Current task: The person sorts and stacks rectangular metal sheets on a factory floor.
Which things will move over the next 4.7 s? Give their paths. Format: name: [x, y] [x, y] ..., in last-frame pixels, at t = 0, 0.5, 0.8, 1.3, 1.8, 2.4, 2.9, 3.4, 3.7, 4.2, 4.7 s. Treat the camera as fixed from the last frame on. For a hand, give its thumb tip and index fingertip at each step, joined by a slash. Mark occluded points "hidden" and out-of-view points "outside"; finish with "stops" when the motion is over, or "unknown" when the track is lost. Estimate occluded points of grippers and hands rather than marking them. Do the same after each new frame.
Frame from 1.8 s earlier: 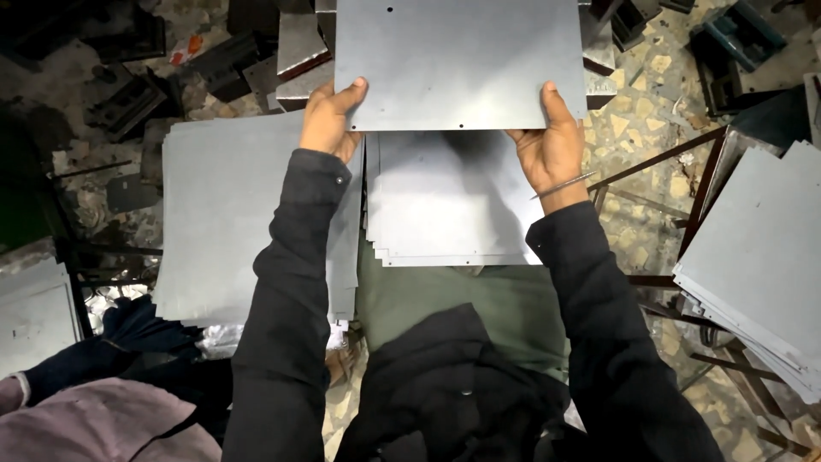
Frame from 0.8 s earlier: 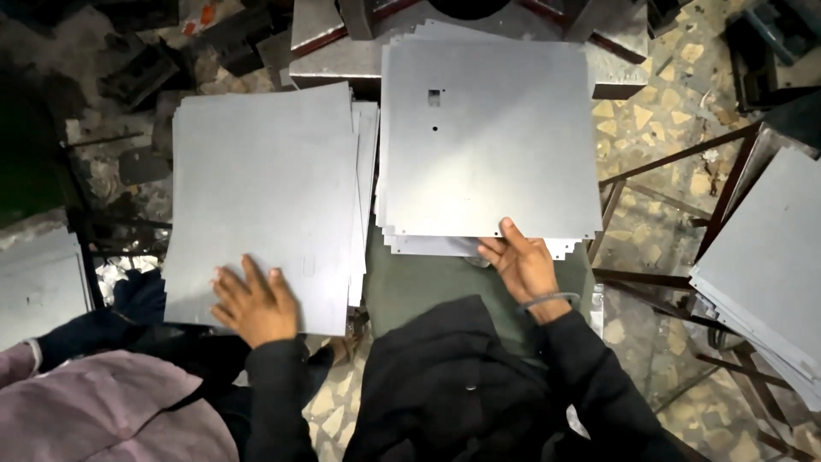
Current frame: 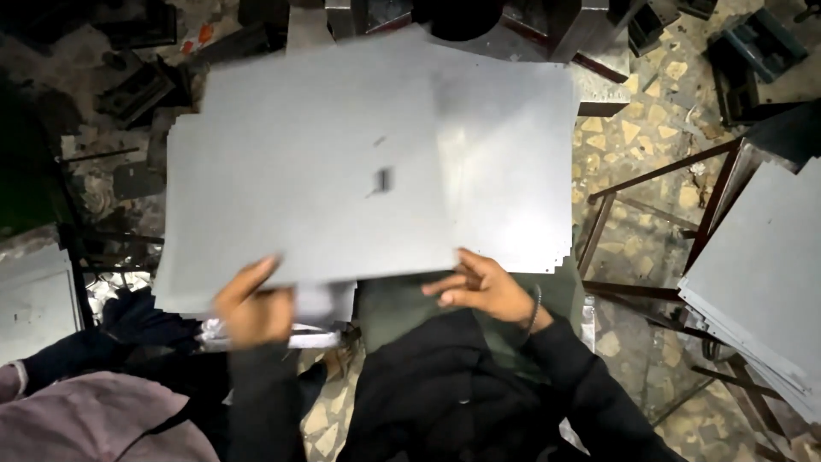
gray metal sheet with punched holes: [327, 167] [461, 63] [463, 61] [468, 76] [475, 65] [495, 197] [487, 104] [476, 42] [466, 31] [474, 26] [475, 23]
left hand: [264, 261]/[266, 254] [425, 116]/[436, 112] [409, 83]/[422, 82] [413, 88]/[423, 82] [415, 84]/[426, 78] [359, 148]/[370, 147] [339, 151]/[379, 126] [349, 105]/[353, 82] [339, 90]/[342, 80] [347, 88]/[348, 81] [348, 88]/[347, 81]
right hand: [449, 291]/[434, 259] [522, 120]/[501, 117] [522, 104]/[504, 102] [527, 104]/[505, 101] [529, 104]/[509, 102] [615, 191]/[592, 189] [543, 197]/[531, 172] [479, 134]/[470, 136] [477, 107]/[468, 113] [483, 105]/[475, 110] [484, 104]/[476, 108]

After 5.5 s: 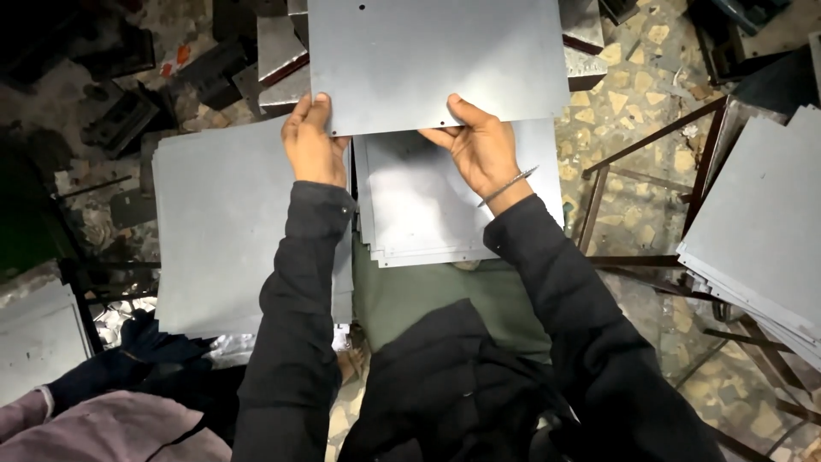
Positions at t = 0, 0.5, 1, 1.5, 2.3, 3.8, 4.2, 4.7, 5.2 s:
gray metal sheet with punched holes: [436, 31] [440, 88] [445, 150] [433, 159] stops
gray metal sheet with punched holes: [246, 225] [246, 225] [248, 231] [215, 185] [425, 29] [429, 20] [434, 65] [420, 183] [424, 34]
left hand: [319, 95]/[314, 88] [269, 237]/[233, 226] [234, 342]/[218, 347] [164, 294]/[160, 284] [373, 83]/[386, 79] [379, 87]/[387, 83] [402, 139]/[404, 117] [316, 147]/[317, 105] [321, 91]/[324, 72]
right hand: [456, 95]/[450, 103] [477, 179]/[478, 203] [498, 236]/[477, 257] [461, 249]/[442, 253] [474, 84]/[457, 85] [478, 87]/[461, 89] [583, 136]/[539, 123] [560, 149]/[535, 143] [492, 96]/[471, 95]

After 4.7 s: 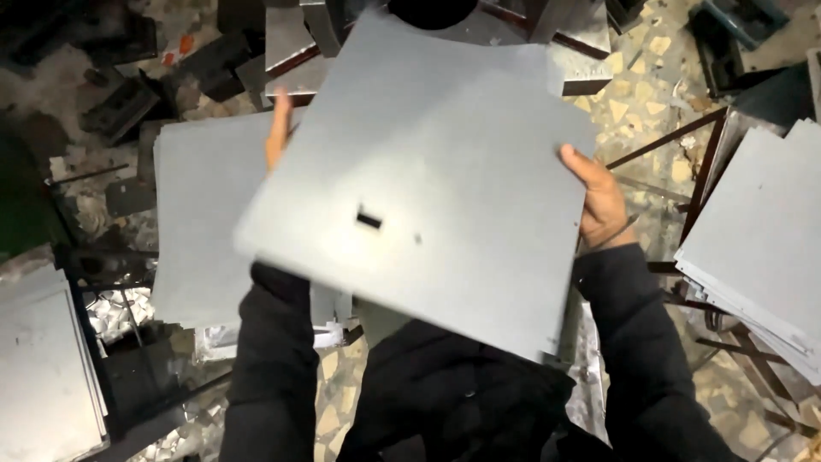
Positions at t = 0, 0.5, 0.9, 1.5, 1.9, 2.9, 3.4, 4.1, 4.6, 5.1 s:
gray metal sheet with punched holes: [430, 180] [439, 34] [444, 23] [444, 16] [448, 64] [450, 161] stops
gray metal sheet with punched holes: [218, 212] [218, 212] [218, 212] [218, 212] [218, 212] [345, 127] [425, 47] [443, 21] stops
left hand: [326, 142]/[328, 101] [332, 88]/[335, 70] [339, 73]/[340, 59] [338, 72]/[345, 58] [290, 175]/[266, 155] [278, 220]/[279, 207] [391, 118]/[393, 103] [381, 98]/[391, 94] stops
right hand: [565, 154]/[540, 148] [500, 100]/[480, 98] [504, 83]/[484, 85] [502, 82]/[481, 84] [484, 163]/[479, 186] [423, 281]/[412, 253] [484, 124]/[468, 121] [490, 90]/[482, 94] stops

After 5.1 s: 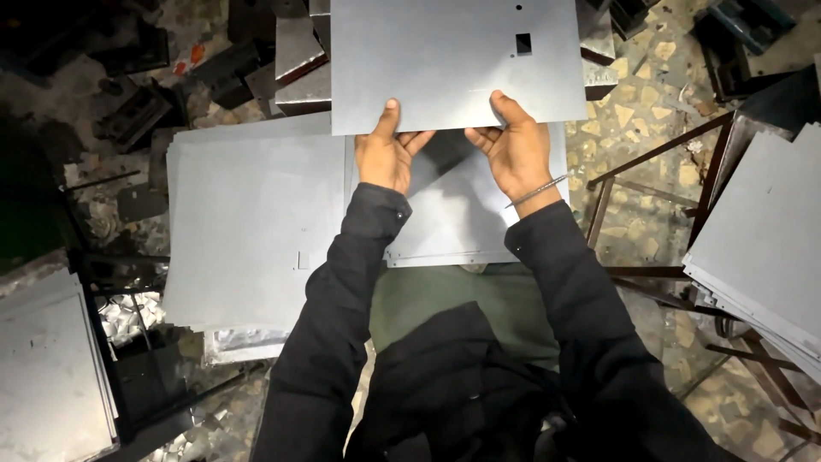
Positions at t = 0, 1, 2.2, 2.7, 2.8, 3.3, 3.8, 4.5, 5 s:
gray metal sheet with punched holes: [455, 31] [435, 207] [452, 25] [455, 27] [454, 28] [452, 30] [452, 25] [451, 118] [442, 171]
gray metal sheet with punched holes: [257, 221] [257, 221] [257, 221] [257, 221] [257, 221] [257, 221] [257, 221] [253, 228] [226, 232]
left hand: [391, 102]/[398, 98] [331, 123]/[342, 122] [350, 57]/[341, 52] [349, 54]/[339, 50] [351, 59]/[353, 51] [353, 59]/[360, 53] [352, 58]/[350, 51] [188, 250]/[138, 267] [151, 309]/[156, 296]
right hand: [498, 96]/[489, 97] [585, 140]/[556, 133] [511, 95]/[496, 93] [512, 95]/[496, 93] [512, 95]/[494, 95] [510, 96]/[496, 96] [514, 94]/[494, 95] [501, 221]/[501, 244] [480, 272]/[462, 270]

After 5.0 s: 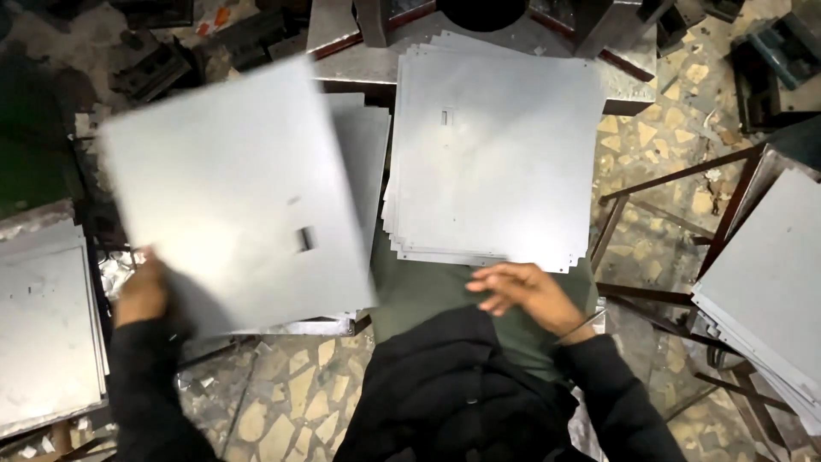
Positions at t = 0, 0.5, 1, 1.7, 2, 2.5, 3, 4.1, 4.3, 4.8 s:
gray metal sheet with punched holes: [237, 203] [508, 49] [520, 16] [525, 11] [514, 20] [485, 223] [437, 166] [523, 10] [526, 3] [518, 25]
left hand: [155, 271]/[161, 258] [381, 50]/[382, 55] [388, 11]/[382, 20] [423, 145]/[421, 104] [475, 103]/[488, 99] [371, 111]/[393, 114] [347, 98]/[375, 97] [378, 61]/[390, 64] [380, 63]/[392, 66] [364, 81]/[372, 81]
right hand: [494, 276]/[475, 271] [526, 134]/[506, 127] [533, 90]/[516, 88] [533, 91]/[517, 88] [578, 142]/[535, 132] [677, 148]/[628, 134] [596, 189]/[577, 158] [583, 89]/[568, 83] [585, 90]/[568, 85] [525, 111]/[509, 123]

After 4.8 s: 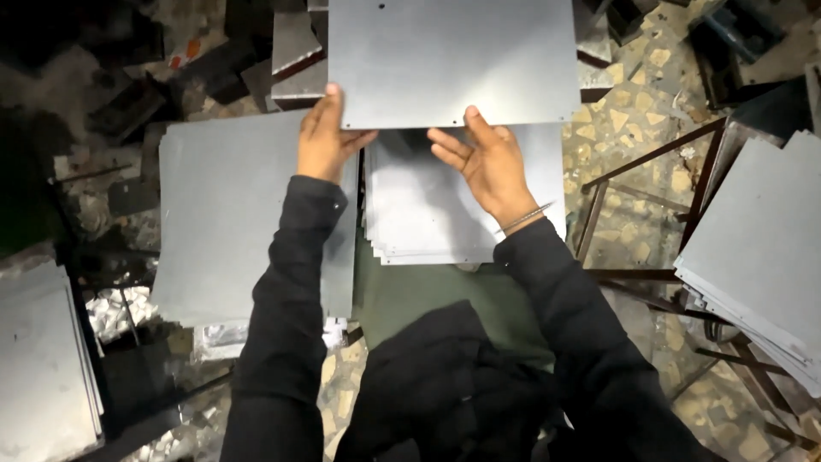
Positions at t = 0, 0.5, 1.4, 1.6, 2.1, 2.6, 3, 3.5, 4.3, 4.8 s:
gray metal sheet with punched holes: [453, 26] [464, 139] [461, 170] stops
gray metal sheet with punched holes: [246, 216] [220, 277] [427, 79] [447, 57] [447, 47] [458, 46] [459, 41] [455, 106] [451, 84] [452, 48]
left hand: [326, 94]/[337, 93] [172, 340]/[155, 349] [383, 161]/[396, 149] [410, 129]/[418, 118] [395, 101]/[406, 96] [397, 89]/[407, 88] [399, 89]/[408, 87] [388, 147]/[398, 133] [337, 127]/[345, 104] [343, 62]/[352, 55]
right hand: [483, 107]/[470, 120] [489, 229]/[472, 246] [488, 176]/[476, 156] [504, 136]/[494, 130] [501, 102]/[486, 100] [511, 95]/[496, 95] [512, 95]/[497, 94] [618, 136]/[550, 120] [515, 145]/[507, 125] [512, 87]/[497, 86]

